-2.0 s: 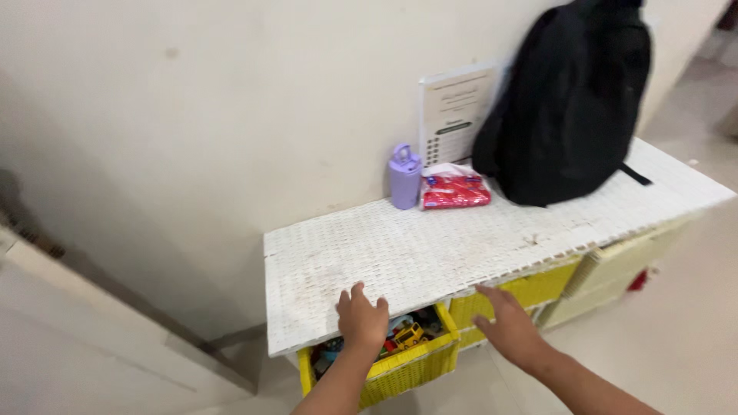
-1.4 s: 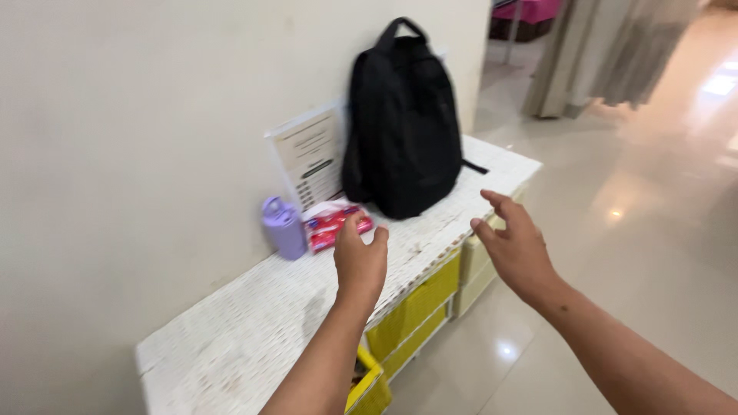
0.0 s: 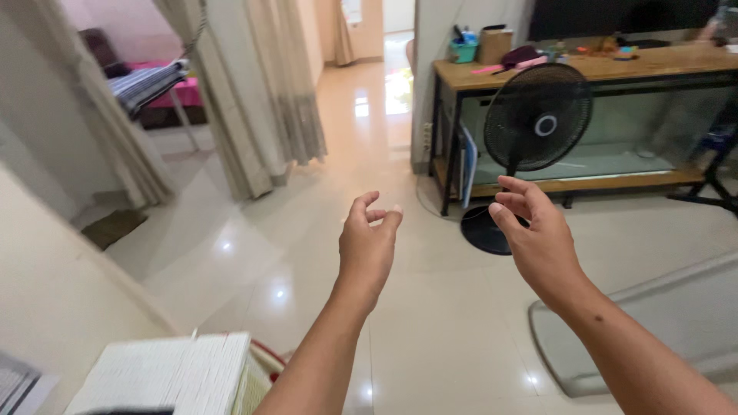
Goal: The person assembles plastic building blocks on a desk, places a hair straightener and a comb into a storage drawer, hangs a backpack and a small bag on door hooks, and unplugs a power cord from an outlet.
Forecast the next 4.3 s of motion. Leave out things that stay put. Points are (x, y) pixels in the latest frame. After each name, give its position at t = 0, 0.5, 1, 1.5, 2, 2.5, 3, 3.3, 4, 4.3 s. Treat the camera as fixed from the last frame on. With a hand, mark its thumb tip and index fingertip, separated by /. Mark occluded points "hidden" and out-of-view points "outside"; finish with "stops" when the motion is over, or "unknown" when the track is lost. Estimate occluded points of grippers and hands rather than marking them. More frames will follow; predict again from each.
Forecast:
left hand: (396, 209)/(375, 195) (421, 157)/(410, 148) (441, 123)/(433, 119) (490, 78)/(478, 76) (528, 48)/(516, 49) (545, 23)/(537, 23) (565, 19)/(560, 20) (589, 13)/(583, 13) (642, 4)/(632, 5) (643, 1)/(632, 4)
right hand: (495, 206)/(500, 179) (503, 160)/(516, 141) (512, 123)/(526, 109) (553, 68)/(564, 56) (586, 45)/(598, 37) (592, 23)/(603, 16) (603, 19)/(614, 13) (622, 12)/(631, 5) (665, 4)/outside (666, 3)/outside

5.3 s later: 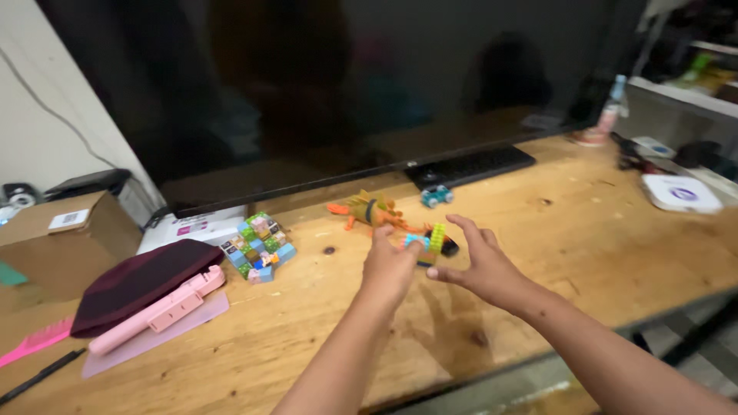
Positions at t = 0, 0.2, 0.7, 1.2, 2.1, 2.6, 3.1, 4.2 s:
multicolored building block stack: (426, 244) (431, 244) (415, 247) (401, 244) (380, 263) (376, 256) (365, 259) (309, 322)
orange toy dinosaur: (369, 212) (369, 212) (369, 212) (381, 200) (360, 231) (362, 226) (351, 231) (260, 311)
left hand: (419, 242)/(389, 227) (427, 233)/(393, 223) (423, 225)/(390, 236) (405, 215)/(412, 232) (375, 231)/(387, 237) (368, 223)/(387, 225) (355, 226)/(375, 227) (288, 308)/(315, 286)
right hand: (430, 276)/(451, 216) (430, 262)/(437, 208) (424, 256)/(419, 231) (411, 250)/(412, 244) (387, 251)/(387, 215) (403, 189)/(387, 193) (446, 211)/(437, 193) (358, 230)/(317, 275)

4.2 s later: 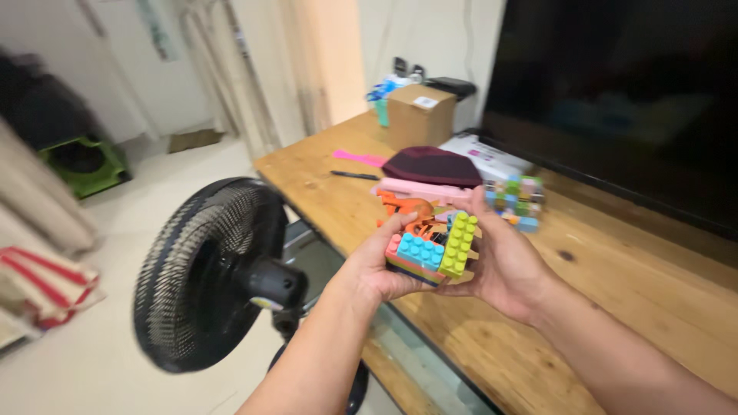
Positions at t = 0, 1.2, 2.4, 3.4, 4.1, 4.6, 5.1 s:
multicolored building block stack: (430, 254) (70, 307) outside outside outside outside outside
orange toy dinosaur: (408, 212) (35, 269) outside outside outside outside outside
left hand: (412, 213)/(444, 222) (13, 271)/(71, 266) outside outside outside outside outside
right hand: (483, 184)/(440, 203) (3, 263)/(16, 253) outside outside outside outside outside

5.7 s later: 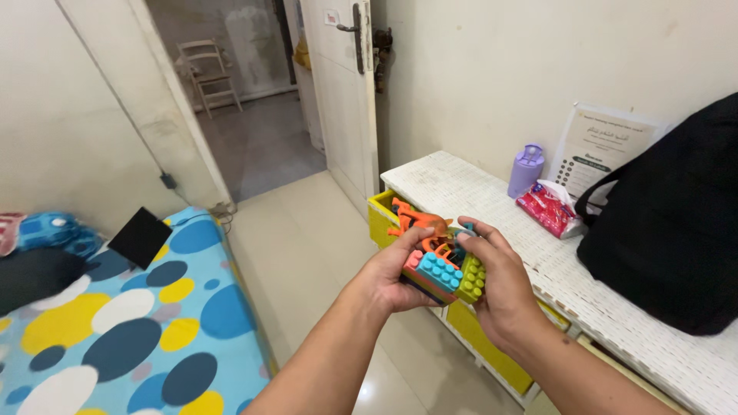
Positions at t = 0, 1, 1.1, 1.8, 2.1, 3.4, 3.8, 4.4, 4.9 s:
multicolored building block stack: (443, 274) (389, 208) (393, 207) (393, 212) (395, 219) (401, 247) (408, 256) (420, 239) (409, 228)
orange toy dinosaur: (421, 224) (388, 184) (392, 184) (394, 198) (397, 205) (394, 223) (399, 223) (403, 213) (404, 223)
small teal toy car: (466, 234) (395, 173) (399, 172) (434, 224) (437, 240) (433, 254) stops
left hand: (429, 226)/(444, 240) (391, 181)/(400, 192) (394, 181)/(404, 193) (397, 194)/(400, 200) (400, 203)/(402, 209) (412, 213)/(394, 229) (414, 233)/(409, 243) (403, 211)/(402, 201) (401, 219)/(404, 218)
right hand: (466, 238)/(459, 221) (407, 176)/(405, 179) (410, 177)/(408, 179) (444, 221)/(441, 229) (448, 238)/(445, 243) (417, 286)/(425, 278) (418, 255)/(421, 261) (429, 249)/(440, 247) (417, 220)/(416, 228)

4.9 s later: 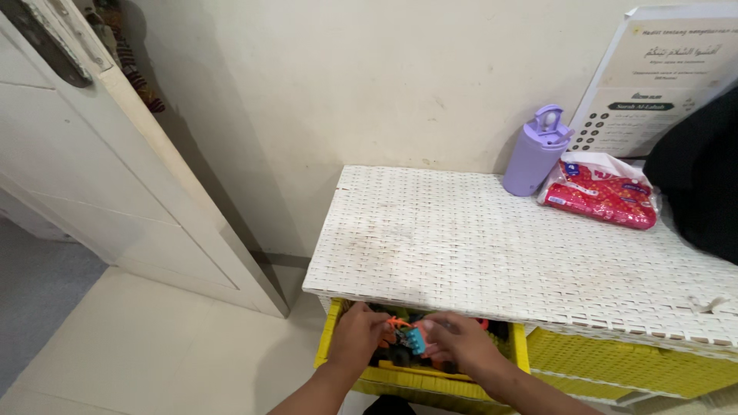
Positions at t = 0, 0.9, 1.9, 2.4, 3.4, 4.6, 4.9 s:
orange toy dinosaur: (390, 326) (377, 344) (394, 333) (389, 326) (361, 305) hidden hidden
yellow woven drawer: (420, 369) (420, 369) (420, 369) (420, 369) (422, 362) (438, 345) (438, 345)
left hand: (385, 327)/(387, 319) (383, 344)/(381, 346) (386, 336)/(379, 335) (387, 318)/(374, 294) (400, 378)/(397, 310) (419, 311)/(413, 268) (478, 302)/(471, 257)
right hand: (430, 320)/(425, 328) (414, 348)/(413, 357) (450, 352)/(441, 353) (417, 340)/(421, 302) (421, 382)/(411, 326) (468, 317)/(458, 266) (555, 303)/(563, 245)

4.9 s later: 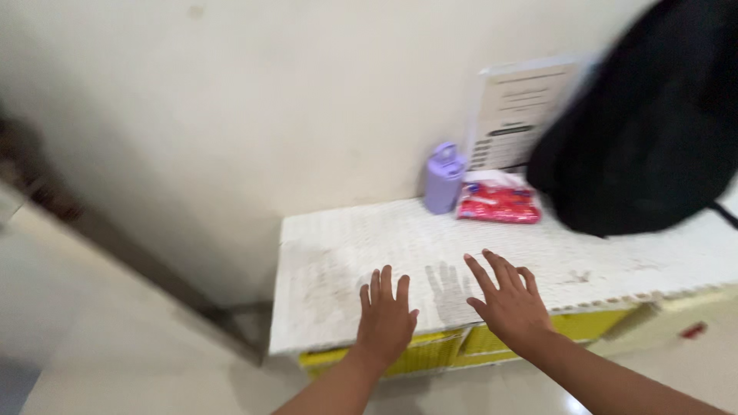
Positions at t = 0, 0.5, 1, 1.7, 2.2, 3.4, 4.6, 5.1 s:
left hand: (415, 313)/(403, 277) (636, 316)/(642, 271) outside outside unknown
right hand: (471, 300)/(467, 253) outside outside unknown

